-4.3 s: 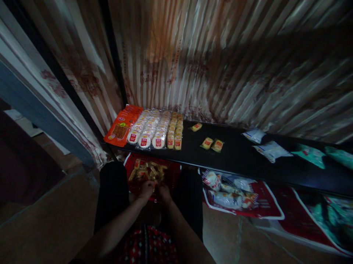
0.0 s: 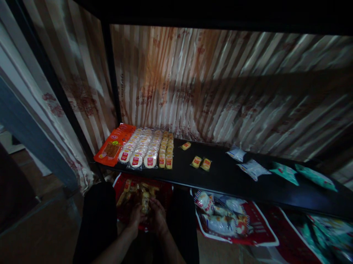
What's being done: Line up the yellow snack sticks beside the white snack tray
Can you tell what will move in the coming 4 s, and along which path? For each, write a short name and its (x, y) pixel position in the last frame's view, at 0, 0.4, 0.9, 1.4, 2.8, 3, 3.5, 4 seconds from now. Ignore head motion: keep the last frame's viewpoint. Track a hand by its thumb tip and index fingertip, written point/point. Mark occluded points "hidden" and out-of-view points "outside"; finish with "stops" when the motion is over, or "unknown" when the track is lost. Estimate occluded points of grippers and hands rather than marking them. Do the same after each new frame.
yellow snack stick packet: (145, 203) (145, 203) (145, 204) (146, 198) (157, 191) (161, 189) (179, 179) (182, 165)
right hand: (151, 202)/(151, 199) (151, 201)/(152, 198) (151, 201)/(149, 199) (149, 200)/(147, 200) (160, 195)/(159, 190) (164, 193)/(163, 188) (180, 185)/(181, 180) (183, 170)/(183, 166)

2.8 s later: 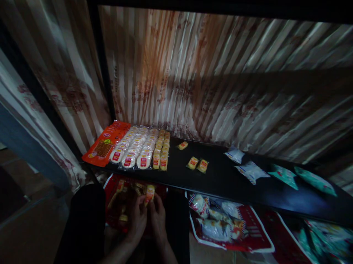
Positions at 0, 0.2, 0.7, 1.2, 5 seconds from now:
yellow snack stick packet: (149, 194) (153, 192) (172, 183) (175, 168) hidden
left hand: (146, 202)/(146, 198) (150, 201)/(151, 196) (165, 193)/(168, 186) (172, 178)/(174, 171) unknown
right hand: (151, 199)/(151, 193) (155, 197)/(156, 191) (173, 188)/(175, 182) (177, 173)/(178, 168) unknown

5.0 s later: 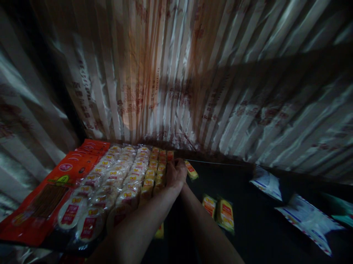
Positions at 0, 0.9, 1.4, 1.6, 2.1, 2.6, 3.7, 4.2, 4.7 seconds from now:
yellow snack stick packet: (191, 170) (191, 170) (184, 172) (183, 181) (181, 229) outside outside outside outside

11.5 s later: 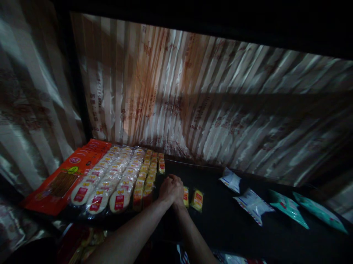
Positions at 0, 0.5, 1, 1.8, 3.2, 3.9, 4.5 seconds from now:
yellow snack stick packet: (185, 196) (180, 198) (175, 200) (166, 215) (155, 230) (155, 228) (160, 229)

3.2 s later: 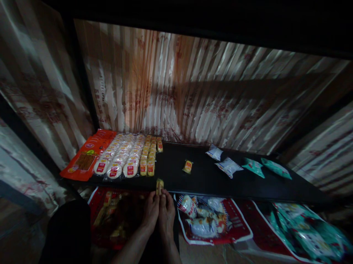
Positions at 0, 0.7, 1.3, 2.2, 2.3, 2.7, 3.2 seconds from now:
yellow snack stick packet: (159, 188) (159, 186) (163, 187) (166, 186) (166, 186) (168, 180) (167, 167)
left hand: (159, 196)/(161, 193) (159, 195)/(161, 193) (160, 195)/(162, 192) (166, 192)/(167, 191) (165, 192)/(168, 191) (165, 186)/(169, 185) (165, 174)/(169, 173)
right hand: (164, 195)/(162, 191) (162, 196)/(162, 190) (163, 194)/(164, 191) (169, 190)/(169, 187) (169, 189)/(169, 187) (170, 183)/(170, 184) (169, 170)/(170, 172)

